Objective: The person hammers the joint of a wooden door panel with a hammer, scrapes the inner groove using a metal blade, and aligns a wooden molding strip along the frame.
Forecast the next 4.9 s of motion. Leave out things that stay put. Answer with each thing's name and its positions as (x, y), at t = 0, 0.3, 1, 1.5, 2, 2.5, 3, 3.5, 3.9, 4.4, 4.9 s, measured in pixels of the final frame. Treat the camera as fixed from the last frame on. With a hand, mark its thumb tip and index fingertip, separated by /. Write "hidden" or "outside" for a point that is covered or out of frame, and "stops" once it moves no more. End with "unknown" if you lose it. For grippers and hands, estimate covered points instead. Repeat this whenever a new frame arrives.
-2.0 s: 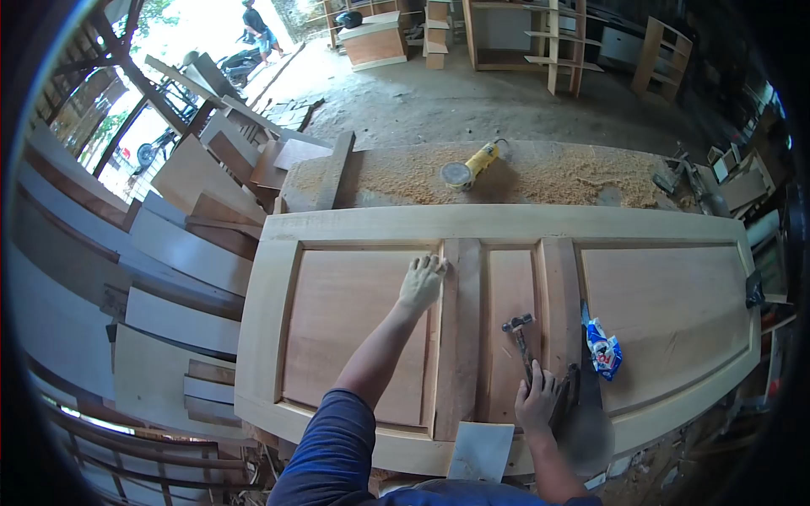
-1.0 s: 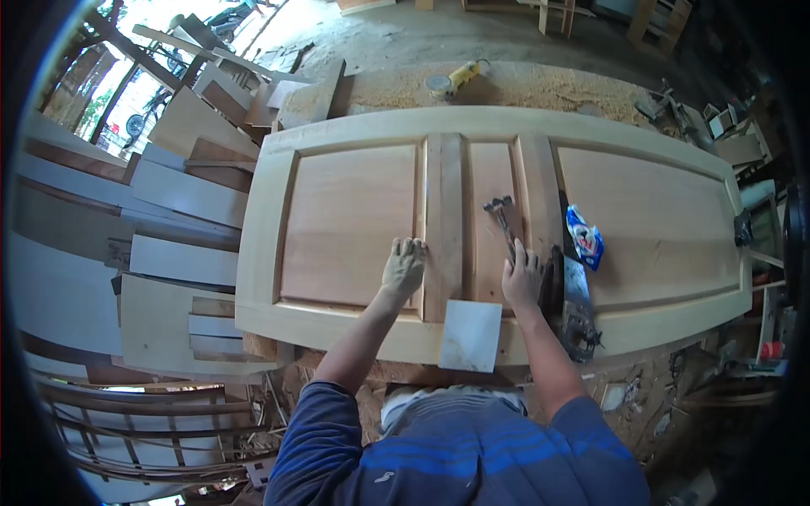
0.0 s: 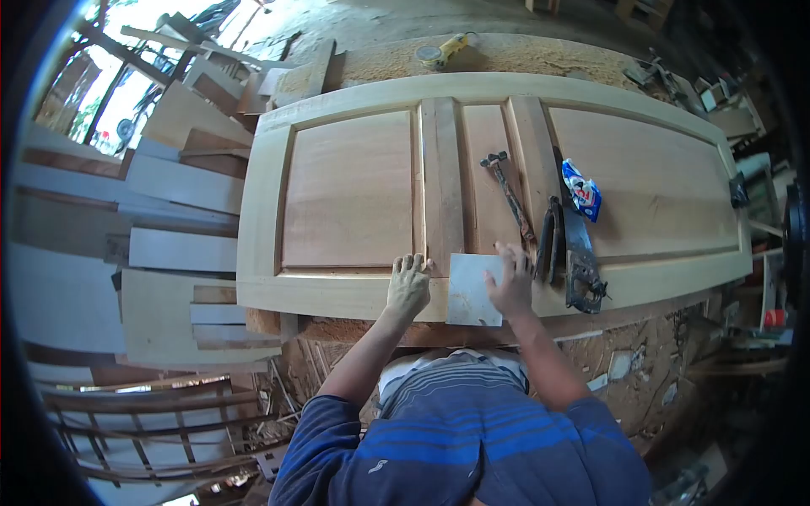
slotted metal plane blade: hidden hidden hidden hidden hidden hidden hidden hidden hidden (677, 102) (723, 248)
small white board: (476, 288) (476, 285) (495, 294) stops
left hand: (423, 280)/(430, 259) (421, 298)/(431, 276) (431, 303)/(432, 280) (466, 323)/(461, 321) (610, 385)/(604, 378) (687, 282)/(685, 279) (671, 119)/(667, 114) (642, 86)/(636, 84) (635, 83)/(627, 77) (683, 104)/(673, 103) (721, 252)/(717, 245)
right hand: (486, 274)/(501, 243) (453, 320)/(482, 287) (468, 337)/(504, 308) (518, 407)/(549, 401) (586, 444)/(600, 439) (659, 400)/(669, 394) (719, 239)/(726, 236) (716, 238)/(724, 235) (716, 237)/(724, 235) (718, 237)/(726, 235) (730, 259)/(720, 250)

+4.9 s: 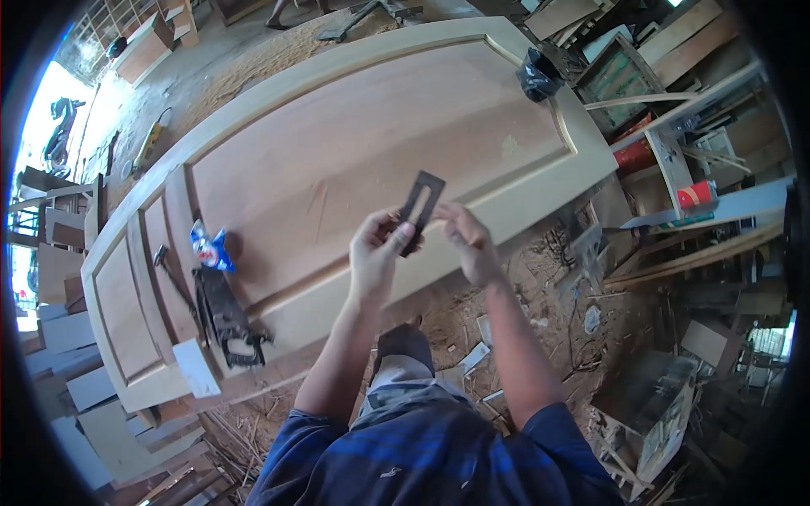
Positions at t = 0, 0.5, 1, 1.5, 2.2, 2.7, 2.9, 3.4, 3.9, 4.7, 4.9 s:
slotted metal plane blade: (419, 210) (398, 419) (230, 443) (177, 382) (147, 314) (148, 313) (144, 321) (144, 328) (145, 330) stops
left hand: (407, 225)/(404, 212) (326, 424)/(320, 417) (212, 431)/(212, 426) (153, 380)/(149, 374) (141, 336)/(138, 331) (142, 325)/(137, 313) (143, 323)/(136, 307) (145, 328)/(132, 311) (144, 326)/(134, 309) (145, 331)/(141, 324) (143, 331)/(139, 324)
right hand: (445, 221)/(433, 208) (382, 426)/(392, 396) (232, 448)/(222, 431) (178, 386)/(174, 372) (150, 319)/(140, 297) (150, 322)/(142, 296) (146, 328)/(135, 304) (148, 331)/(134, 313) (148, 337)/(135, 315) (152, 342)/(137, 320) (149, 344)/(135, 322)

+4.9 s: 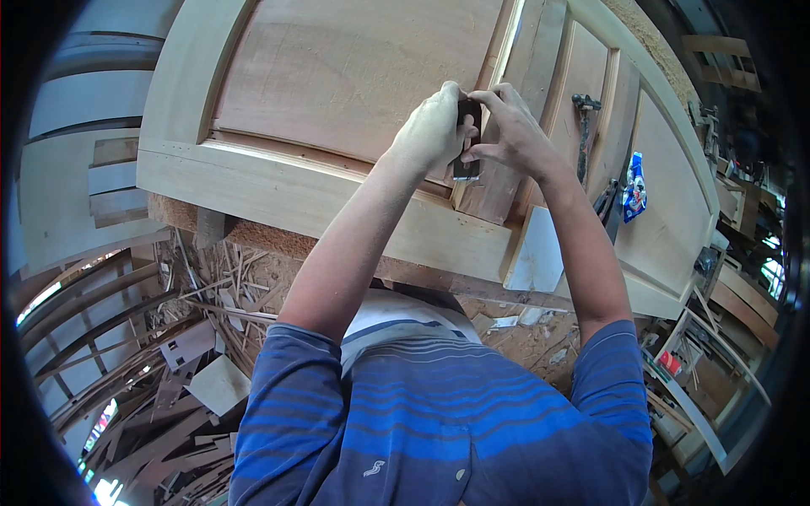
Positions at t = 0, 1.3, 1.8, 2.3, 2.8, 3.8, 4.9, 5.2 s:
slotted metal plane blade: (468, 139) (569, 208) (492, 228) (464, 222) (463, 225) (494, 135) (505, 99) (504, 99)
left hand: (472, 127)/(456, 100) (457, 198)/(449, 152) (407, 190)/(402, 166) (411, 194)/(408, 176) (409, 196)/(409, 178) (410, 196)/(410, 180) (458, 120)/(481, 98) (465, 103)/(489, 80)
right hand: (469, 159)/(470, 97) (587, 215)/(594, 195) (476, 244)/(498, 212) (448, 233)/(472, 208) (447, 229)/(472, 209) (480, 143)/(502, 126) (491, 107)/(510, 90) (489, 106)/(512, 89)

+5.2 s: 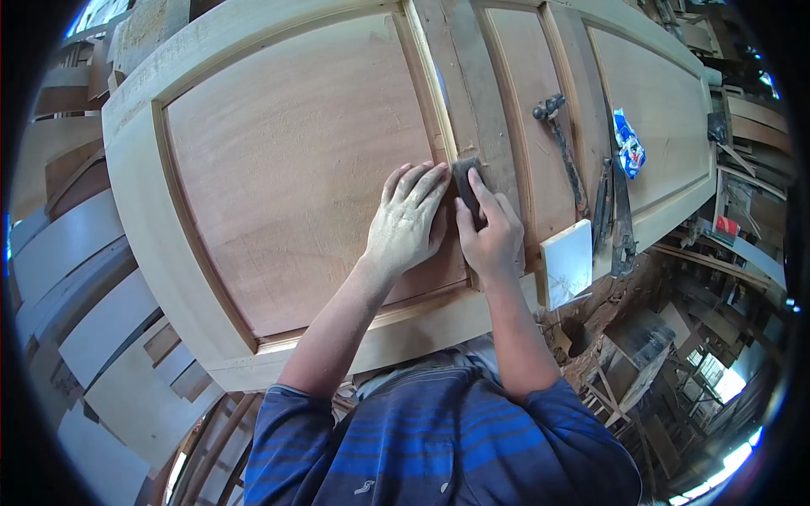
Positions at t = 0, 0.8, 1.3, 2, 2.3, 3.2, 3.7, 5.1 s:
slotted metal plane blade: (471, 188) (457, 140) (456, 135) (450, 127) (453, 120) (447, 83) (438, 62) (423, 15)
left hand: (438, 214)/(446, 176) (424, 156)/(431, 116) (424, 154)/(432, 118) (426, 153)/(431, 118) (424, 153)/(428, 113) (416, 152)/(415, 103) unknown
right hand: (462, 204)/(473, 172) (449, 157)/(459, 125) (444, 149)/(457, 116) (443, 140)/(453, 109) (442, 129)/(455, 100) (436, 95)/(451, 73) (426, 71)/(439, 49) (413, 22)/(426, 6)

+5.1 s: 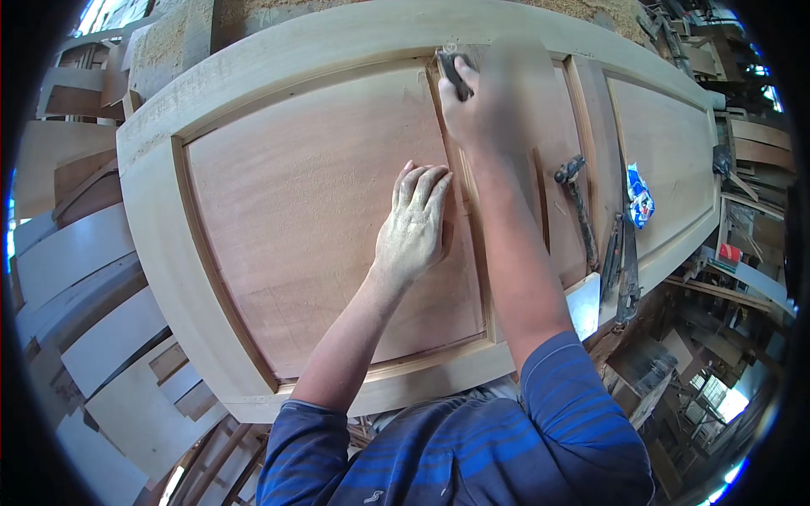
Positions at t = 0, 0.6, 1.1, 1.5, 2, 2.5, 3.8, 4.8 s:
slotted metal plane blade: (457, 75) (536, 108) (502, 252) (561, 232) (503, 43) (506, 144) (455, 131) (453, 163)
left hand: (435, 221)/(447, 171) (437, 219)/(448, 173) (475, 235)/(471, 213) (453, 201)/(446, 188) (437, 194)/(435, 178) (434, 193)/(433, 177) (427, 194)/(427, 172) (424, 196)/(426, 172)
right hand: (447, 83)/(460, 64) (550, 86)/(531, 78) (501, 264)/(509, 229) (552, 254)/(565, 223) (512, 41)/(498, 26) (508, 150)/(495, 141) (449, 109)/(424, 92) (433, 144)/(405, 135)

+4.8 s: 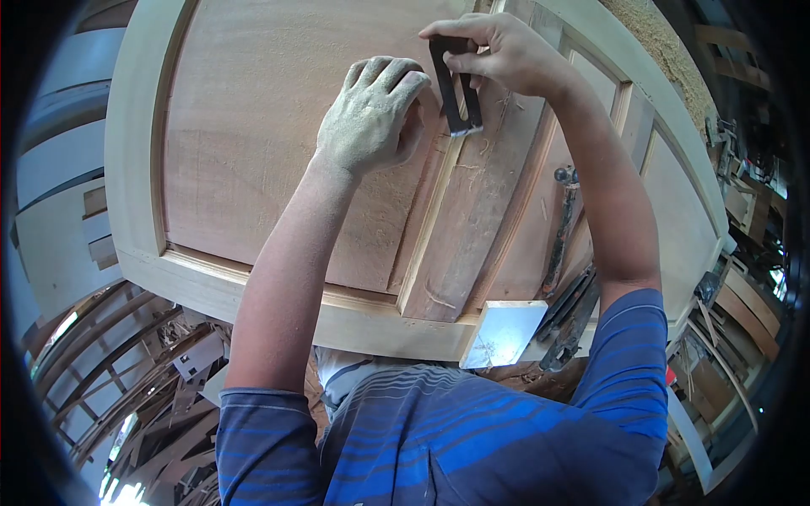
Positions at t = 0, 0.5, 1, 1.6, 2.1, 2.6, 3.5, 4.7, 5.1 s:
slotted metal plane blade: (457, 85) (454, 92) (448, 105) (456, 106) (458, 166) (547, 158) outside (446, 351) (422, 392)
left hand: (406, 105)/(423, 80) (400, 110)/(420, 76) (401, 110)/(419, 76) (398, 109)/(404, 86) (399, 105)/(405, 86) (398, 104)/(406, 87) (402, 107)/(408, 84) (386, 330)/(408, 312) (394, 311)/(408, 300)
right hand: (446, 53)/(421, 29) (451, 58)/(424, 33) (441, 70)/(414, 46) (448, 82)/(425, 52) (460, 141)/(433, 113) (556, 187)/(565, 163) outside (438, 373)/(454, 343) (418, 409)/(428, 383)

